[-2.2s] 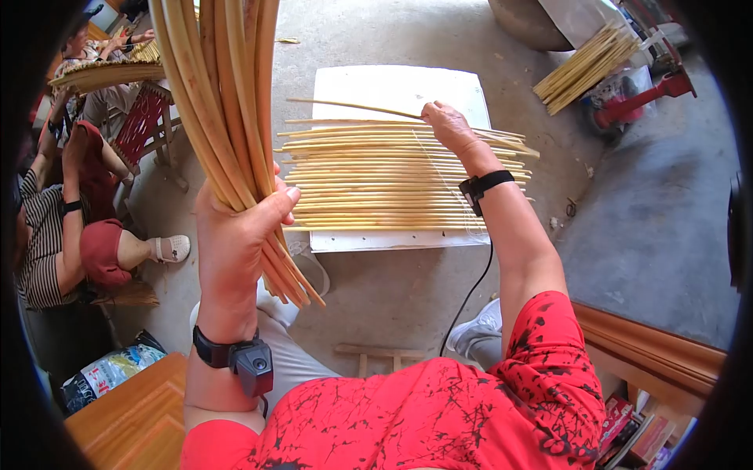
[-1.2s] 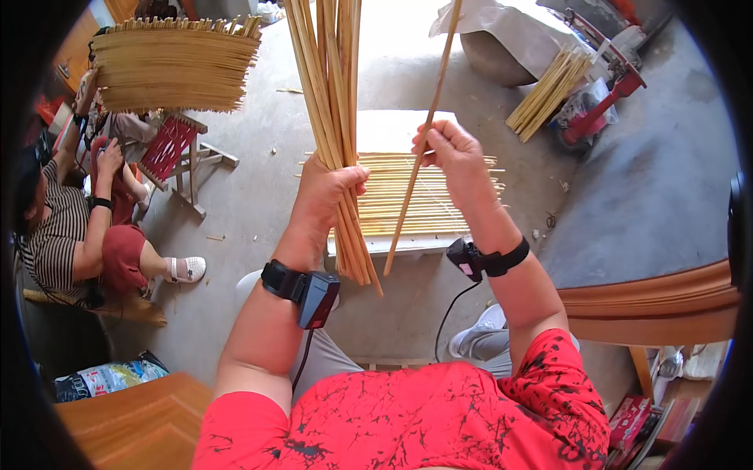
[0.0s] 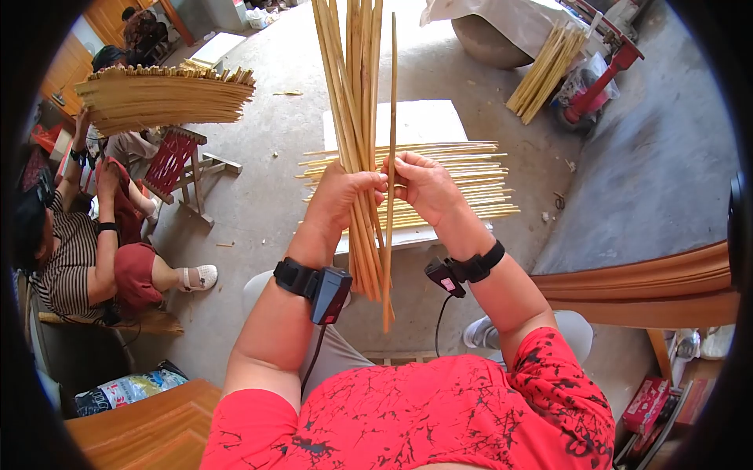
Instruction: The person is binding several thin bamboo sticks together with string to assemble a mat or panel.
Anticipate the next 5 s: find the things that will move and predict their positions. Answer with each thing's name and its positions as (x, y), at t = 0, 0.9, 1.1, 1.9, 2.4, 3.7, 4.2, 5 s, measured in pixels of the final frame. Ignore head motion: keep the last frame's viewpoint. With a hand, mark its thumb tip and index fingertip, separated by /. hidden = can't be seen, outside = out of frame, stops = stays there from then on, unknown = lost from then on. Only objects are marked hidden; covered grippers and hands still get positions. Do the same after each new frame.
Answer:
bundle of bamboo sticks: (358, 147) (415, 152) (423, 150) (431, 130) (456, 134) (318, 140) (317, 144) (313, 127)
thin bamboo stick: hidden hidden hidden hidden (506, 155) (544, 127) (431, 201) (404, 141)
left hand: (382, 172)/(384, 162) (413, 218)/(412, 205) (419, 227)/(417, 208) (421, 226)/(421, 206) (380, 210)/(383, 193) (293, 174)/(298, 159) (305, 165)/(307, 146) (300, 170)/(299, 148)
right hand: (398, 154)/(389, 160) (407, 133)/(399, 116) (409, 139)/(408, 124) (415, 154)/(411, 120) (613, 98)/(600, 87) (605, 160)/(602, 161) (476, 185)/(473, 188) (441, 129)/(441, 130)

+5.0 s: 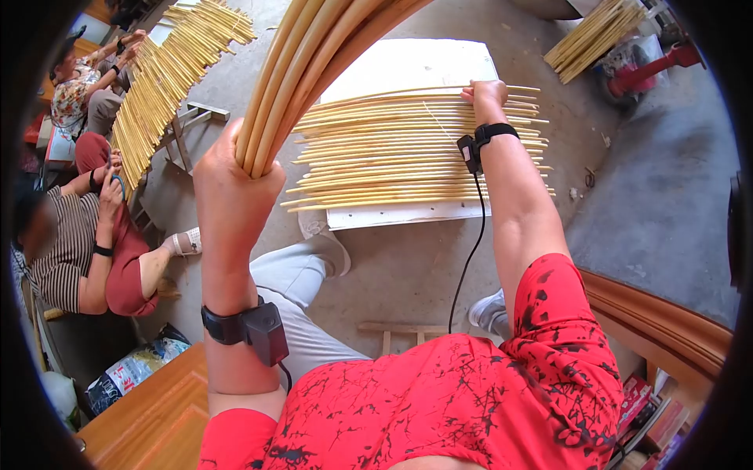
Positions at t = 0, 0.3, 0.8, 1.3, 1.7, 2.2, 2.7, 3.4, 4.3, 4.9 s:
bundle of bamboo sticks: (282, 88) (286, 87) (309, 94) (443, 85) (528, 184) (534, 157) (484, 254) (323, 182) (370, 68) (458, 89)
left hand: (265, 158)/(262, 123) (268, 160)/(262, 121) (289, 168)/(290, 134) (412, 211)/(409, 186) (453, 317)/(467, 282) (470, 251)/(466, 220) (465, 314)/(485, 284) (331, 148)/(328, 114) (432, 218)/(427, 183) (437, 219)/(428, 186)
right hand: (473, 79)/(473, 80) (472, 77)/(474, 76) (453, 89)/(446, 78) (391, 133)/(446, 43) (476, 233)/(487, 166) (492, 164)/(526, 142) (491, 213)/(486, 157) (492, 232)/(445, 222) (460, 219)/(408, 224) (488, 218)/(478, 211)

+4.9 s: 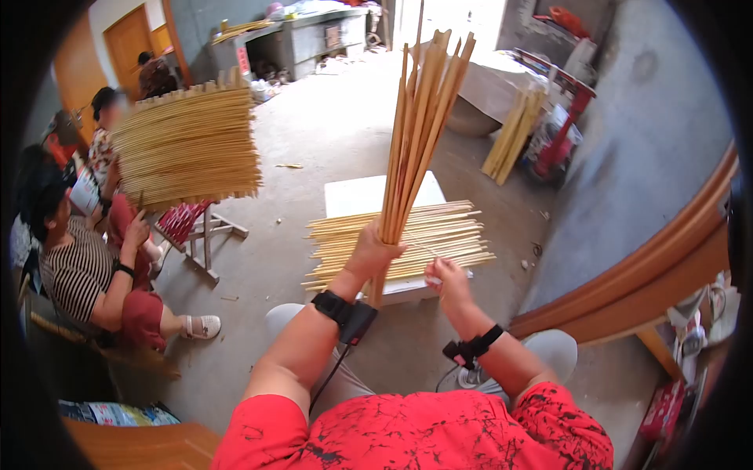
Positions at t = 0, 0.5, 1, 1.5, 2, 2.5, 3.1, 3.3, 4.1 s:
bundle of bamboo sticks: (404, 182) (441, 195) (449, 201) (414, 185) (417, 198) (336, 172) (423, 236) (427, 240) (437, 241)
thin bamboo stick: hidden hidden (492, 210) (495, 199) (491, 189) (478, 168) (386, 205) (384, 208) (390, 209)
left hand: (405, 244)/(398, 229) (394, 250)/(397, 222) (391, 244)/(391, 223) (368, 234)/(370, 220) (371, 236)/(374, 220) (325, 219)/(322, 206) (391, 255)/(389, 240) (392, 257)/(391, 244) (393, 258)/(393, 245)
right hand: (439, 258)/(433, 258) (575, 187)/(569, 178) (572, 182)/(566, 181) (599, 179)/(594, 177) (524, 182)/(522, 180) (528, 160)/(527, 162) (420, 190)/(419, 191) (425, 193)/(423, 193) (414, 198)/(412, 197)

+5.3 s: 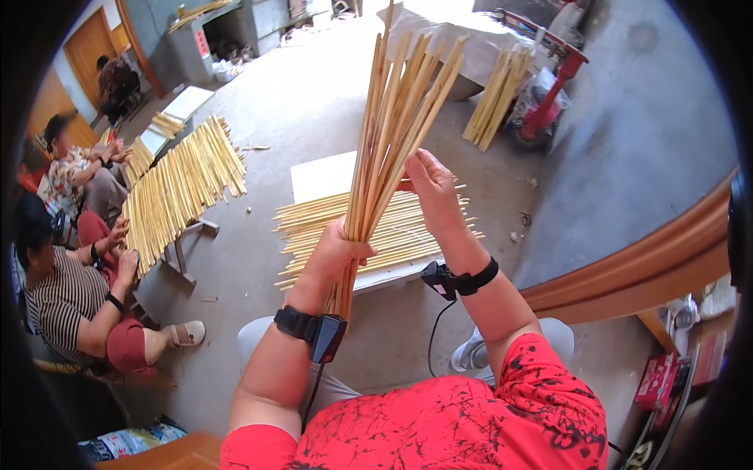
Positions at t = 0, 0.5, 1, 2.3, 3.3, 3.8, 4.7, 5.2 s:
bundle of bamboo sticks: (374, 182) (413, 189) (404, 185) (221, 198) (235, 199) (237, 204) (276, 200) (348, 190)
thin bamboo stick: hidden hidden (504, 243) (347, 171) (347, 173) (352, 179) (345, 186) hidden
left hand: (374, 245)/(368, 231) (375, 252)/(376, 232) (358, 237)/(360, 219) (265, 208)/(250, 200) (281, 215)/(266, 205) (279, 217)/(266, 206) (306, 217)/(298, 205) (367, 232)/(368, 218)
right hand: (410, 151)/(394, 148) (483, 148)/(472, 142) (507, 150)/(506, 153) (420, 152)/(417, 156) (383, 164)/(391, 153) (355, 187)/(356, 177) (402, 154)/(403, 149) (357, 174)/(352, 171)

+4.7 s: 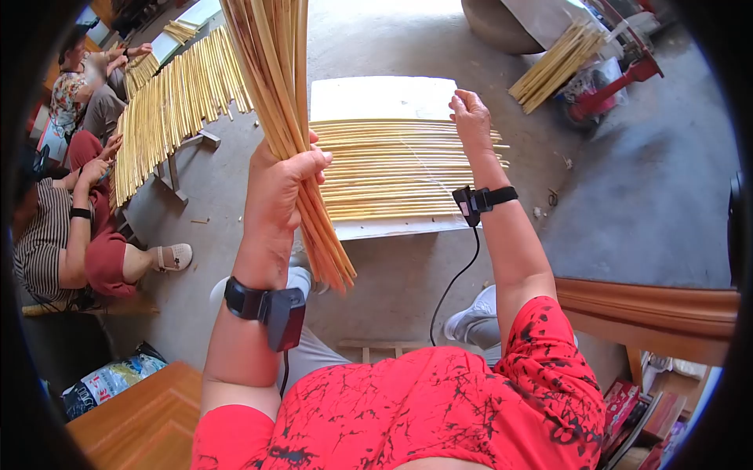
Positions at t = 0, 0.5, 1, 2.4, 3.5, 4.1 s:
bundle of bamboo sticks: (286, 123) (393, 127) (402, 145) (395, 154) (458, 174) (463, 188)
thin bamboo stick: hidden hidden (440, 151) (486, 125) (394, 106) (388, 109)
left hand: (326, 153)/(317, 133) (406, 189)/(410, 168) (408, 202)/(423, 175) (403, 197)/(403, 184) (405, 226)/(408, 207) (407, 235)/(407, 218)
right hand: (455, 94)/(456, 88) (414, 108)/(405, 102) (439, 123)/(426, 112) (510, 93)/(498, 98) (409, 96)/(408, 97) (404, 96)/(407, 104)

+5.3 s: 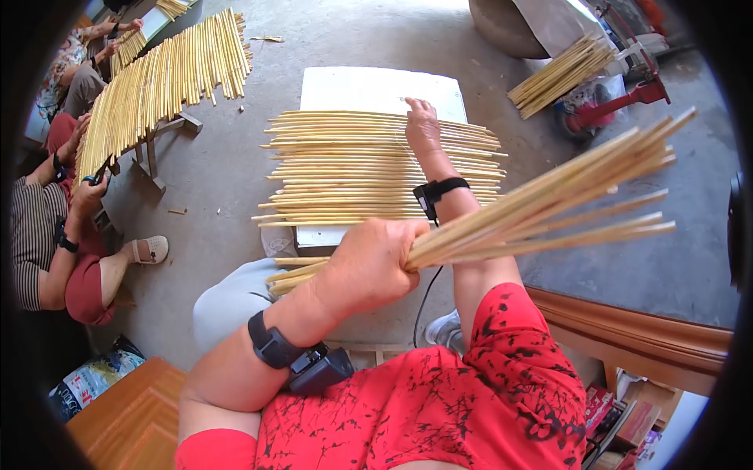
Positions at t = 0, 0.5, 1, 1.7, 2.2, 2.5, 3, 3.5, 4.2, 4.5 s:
bundle of bamboo sticks: (476, 231) (385, 155) (533, 267) (495, 222) (493, 222) (502, 220) (487, 232) (480, 230) stops
left hand: (412, 261)/(419, 245) (385, 183)/(381, 169) (489, 324)/(498, 284) (473, 278)/(470, 261) (465, 277)/(470, 256) (461, 275)/(464, 249) (475, 284)/(474, 269) (467, 279)/(464, 256) (463, 278)/(466, 257) (463, 277)/(470, 253)
right hand: (410, 109)/(405, 98) (396, 200)/(408, 144) (551, 244)/(561, 205) (511, 214)/(516, 193) (512, 210)/(510, 188) (506, 212)/(504, 197) (509, 213)/(505, 189) (510, 204)/(513, 193) (507, 206)/(505, 187) (507, 208)/(508, 188)

